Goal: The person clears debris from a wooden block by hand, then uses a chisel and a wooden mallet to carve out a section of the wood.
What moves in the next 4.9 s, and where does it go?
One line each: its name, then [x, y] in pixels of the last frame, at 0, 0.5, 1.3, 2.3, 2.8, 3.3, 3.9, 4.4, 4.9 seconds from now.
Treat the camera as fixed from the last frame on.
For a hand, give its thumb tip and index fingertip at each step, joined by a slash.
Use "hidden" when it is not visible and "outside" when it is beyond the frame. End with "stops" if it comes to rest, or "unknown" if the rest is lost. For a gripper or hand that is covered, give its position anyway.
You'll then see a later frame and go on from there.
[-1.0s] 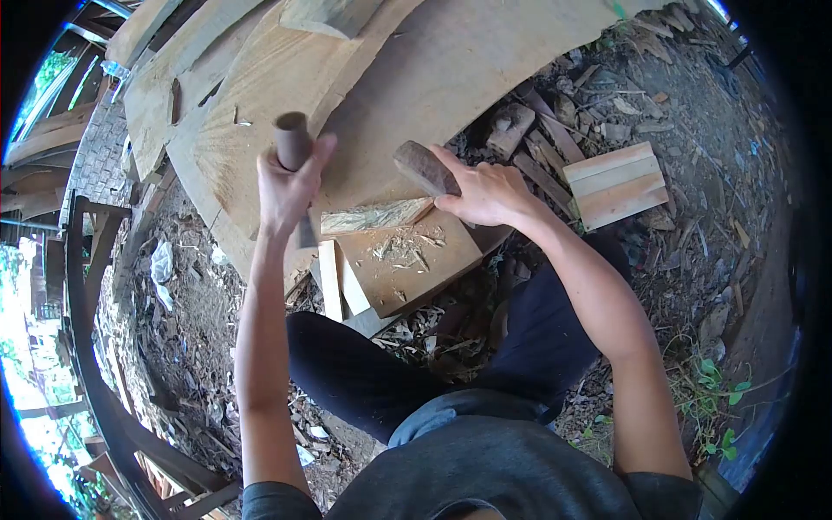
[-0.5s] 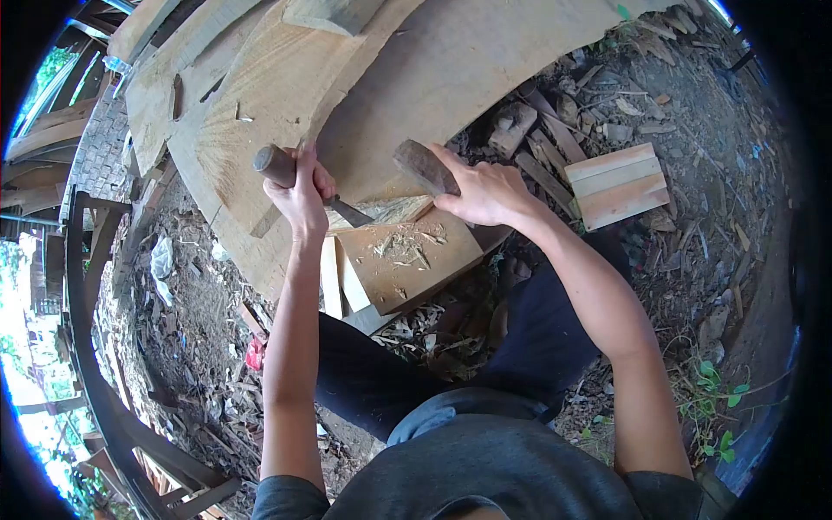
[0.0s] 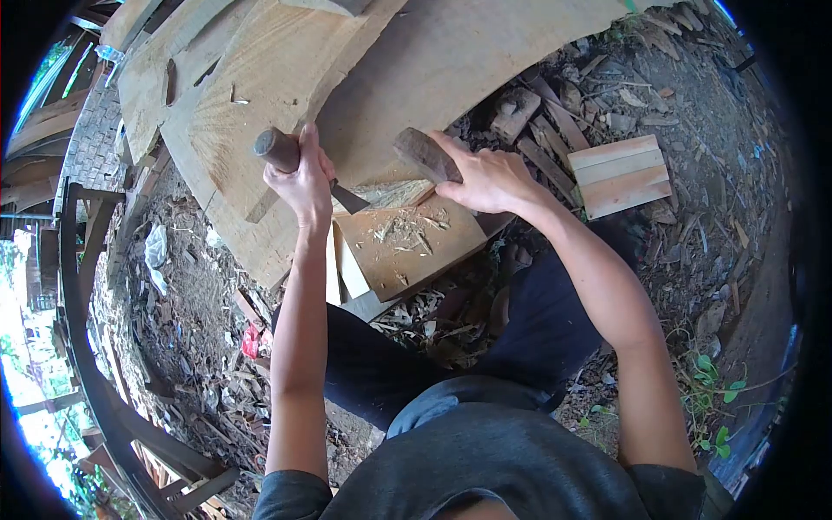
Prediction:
chisel with wooden handle: [312, 172] [315, 172] [318, 173] [339, 148] [351, 154] [359, 176] [367, 196] [366, 170] [366, 170]
dark wooden mallet block: [429, 157] [258, 127] [414, 196] [421, 188] [429, 142] [367, 108] [419, 181] stops
pair of pale wood strips: [345, 264] [345, 264] [345, 264] [345, 264] [345, 264] [345, 264] [345, 264] [345, 264] [333, 249]
left hand: [310, 125]/[309, 148] [328, 137]/[305, 137] [327, 132]/[319, 141] [343, 102]/[333, 122] [365, 107]/[357, 121] [387, 116]/[375, 112] [333, 141]/[337, 157] [292, 209]/[288, 195] [352, 264]/[311, 243]
right hand: [447, 189]/[440, 131] [301, 171]/[285, 85] [428, 219]/[417, 160] [438, 215]/[430, 162] [440, 175]/[444, 116] [397, 167]/[386, 62] [431, 213]/[426, 162] [434, 217]/[407, 185] [432, 219]/[405, 185]

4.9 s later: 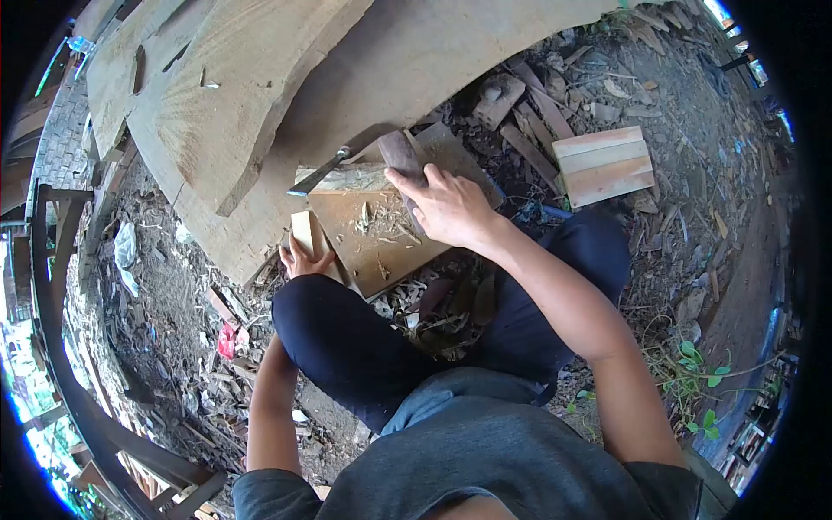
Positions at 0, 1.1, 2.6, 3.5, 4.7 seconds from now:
chisel with wooden handle: [343, 153] [343, 153] [307, 158] [327, 155] [323, 184]
dark wooden mallet block: [406, 166] [406, 165] [405, 165] [425, 181] [425, 181]
left hand: [330, 256]/[286, 235] [232, 356]/[208, 350] [285, 103]/[289, 136] [304, 106]/[304, 132] [289, 141]/[291, 169]
right hand: [420, 209]/[392, 172] [424, 209]/[393, 179] [407, 206]/[391, 172] [583, 276]/[590, 266] [591, 265]/[597, 247]

